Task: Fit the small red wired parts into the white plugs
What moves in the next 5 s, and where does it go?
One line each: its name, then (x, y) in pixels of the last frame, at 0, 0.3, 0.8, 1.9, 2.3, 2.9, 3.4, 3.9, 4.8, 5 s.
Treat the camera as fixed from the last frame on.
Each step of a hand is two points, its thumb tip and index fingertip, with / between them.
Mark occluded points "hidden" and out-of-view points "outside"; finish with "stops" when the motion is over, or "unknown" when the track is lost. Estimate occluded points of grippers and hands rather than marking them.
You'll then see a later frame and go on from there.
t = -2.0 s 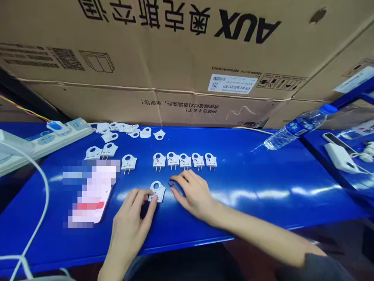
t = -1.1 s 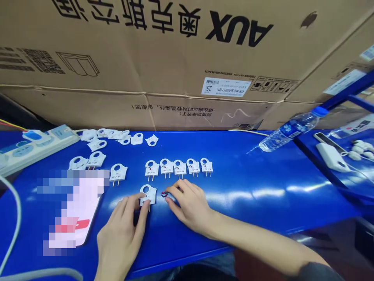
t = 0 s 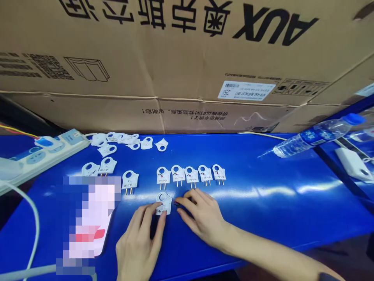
white two-pin plug: (164, 204) (169, 208) (167, 217) (165, 210) (165, 210) (166, 214) (167, 217) stops
small red wired part: (177, 204) (180, 206) (180, 208) (179, 202) (175, 208) (170, 204) (165, 205) (164, 206) (165, 209) (167, 207)
left hand: (162, 215)/(159, 204) (168, 223)/(165, 210) (167, 231)/(166, 220) (163, 222)/(163, 214) (163, 223)/(164, 213) (163, 227)/(166, 215) (161, 228)/(163, 219) (161, 229)/(164, 218) stops
right hand: (179, 208)/(176, 202) (182, 209)/(179, 205) (185, 212)/(180, 210) (181, 212)/(177, 208) (181, 212)/(173, 209) (175, 207)/(170, 210) (168, 207)/(162, 210) (165, 210)/(162, 210) (173, 206)/(163, 212) (178, 206)/(168, 208)

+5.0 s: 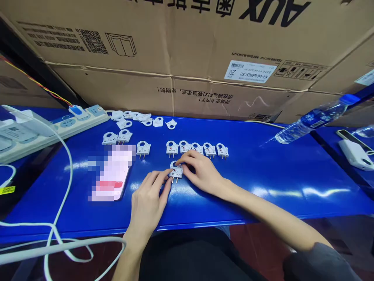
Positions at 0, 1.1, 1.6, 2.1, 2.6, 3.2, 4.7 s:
white two-pin plug: (176, 170) (158, 150) (158, 147) stops
white two-pin plug: (143, 148) (143, 148) (144, 147) (142, 152) (184, 169) (185, 172) (164, 171)
small red wired part: (175, 167) hidden (157, 146) stops
small red wired part: hidden hidden hidden hidden (188, 163) (184, 170) (161, 171)
left hand: (171, 179)/(173, 171) (157, 154)/(158, 154) (145, 155)/(142, 147) (146, 159)/(142, 154) (179, 178)/(182, 171) (182, 179)/(185, 172) (162, 179)/(162, 174)
right hand: (184, 164)/(176, 166) (189, 171)/(186, 169) (188, 171)/(185, 170) (188, 170)/(183, 171) (191, 162)/(187, 163) (186, 168)/(184, 170) (188, 169)/(181, 166)

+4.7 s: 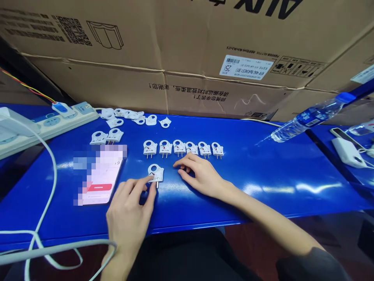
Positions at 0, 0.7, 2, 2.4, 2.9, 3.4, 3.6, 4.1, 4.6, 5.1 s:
white two-pin plug: (155, 173) (135, 157) (136, 145) stops
small red wired part: (153, 173) (132, 157) hidden (134, 146) stops
left hand: (154, 182)/(154, 176) (133, 161)/(131, 162) (151, 155)/(151, 150) (160, 169)/(158, 158) (178, 195)/(179, 169) (175, 196)/(170, 169) (149, 189)/(158, 163) (167, 191)/(164, 163) (175, 193)/(174, 171) (175, 193)/(173, 169)
right hand: (181, 171)/(174, 168) (180, 172)/(173, 169) (177, 176)/(171, 171) (181, 187)/(175, 177) (186, 189)/(188, 164) (203, 186)/(202, 165) (235, 186)/(217, 162) (204, 187)/(200, 161) (187, 191)/(187, 169) (219, 145)/(215, 145)

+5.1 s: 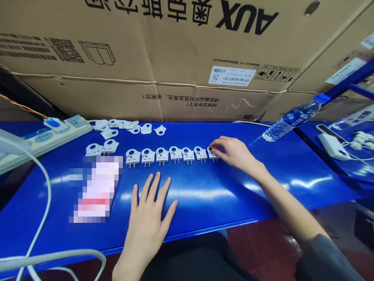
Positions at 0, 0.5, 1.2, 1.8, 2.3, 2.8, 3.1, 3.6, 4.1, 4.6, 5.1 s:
small red wired part: (210, 150) (212, 150) (203, 172) stops
small red wired part: (199, 153) (199, 153) (199, 151) (198, 153) (195, 175) stops
small red wired part: (186, 155) (186, 155) (186, 155) (186, 155) (185, 152) (186, 153) (191, 157) (189, 164) (194, 171) hidden hidden
right hand: (214, 149)/(210, 149) (214, 148)/(212, 150) (201, 152)/(198, 152) (199, 154)/(198, 156) (188, 151)/(186, 152) (189, 153)/(188, 155) (195, 158)/(195, 161) (193, 169)/(194, 173) (197, 171)/(197, 174) (190, 158)/(187, 156) (173, 151)/(172, 152)

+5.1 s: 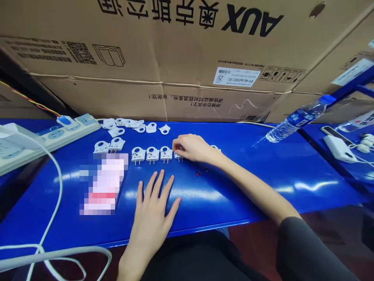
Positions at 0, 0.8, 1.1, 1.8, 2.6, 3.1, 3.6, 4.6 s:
small red wired part: (151, 154) (151, 154) (151, 154) (151, 154) (148, 152) (166, 152) (182, 175) hidden
small red wired part: (164, 153) (164, 153) (162, 149) (182, 166) hidden hidden hidden hidden
right hand: (177, 149)/(175, 150) (180, 147)/(177, 149) (165, 148)/(162, 150) (186, 164)/(184, 167) (152, 151)/(150, 153) (169, 151)/(167, 154) (165, 145)/(159, 147) (137, 152)/(134, 153)

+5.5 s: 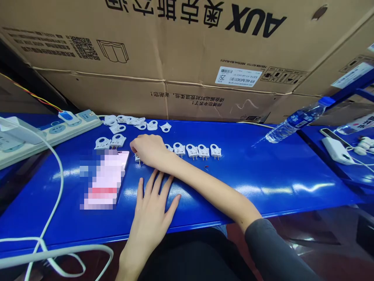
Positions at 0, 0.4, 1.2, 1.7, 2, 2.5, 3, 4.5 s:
small red wired part: (134, 152) (132, 151) (149, 148) (200, 169) hidden hidden hidden hidden
left hand: (176, 194)/(173, 175) (176, 194)/(173, 176) (177, 194)/(173, 174) (177, 193)/(179, 175) (181, 189)/(183, 172) (181, 191)/(180, 171) (183, 196)/(178, 170) (139, 192)/(144, 164)
right hand: (141, 149)/(137, 151) (139, 149)/(137, 152) (155, 146)/(152, 147) (205, 170)/(203, 169) (205, 175)/(207, 164) (199, 179)/(195, 167) (191, 188)/(199, 164) (236, 182)/(214, 161)

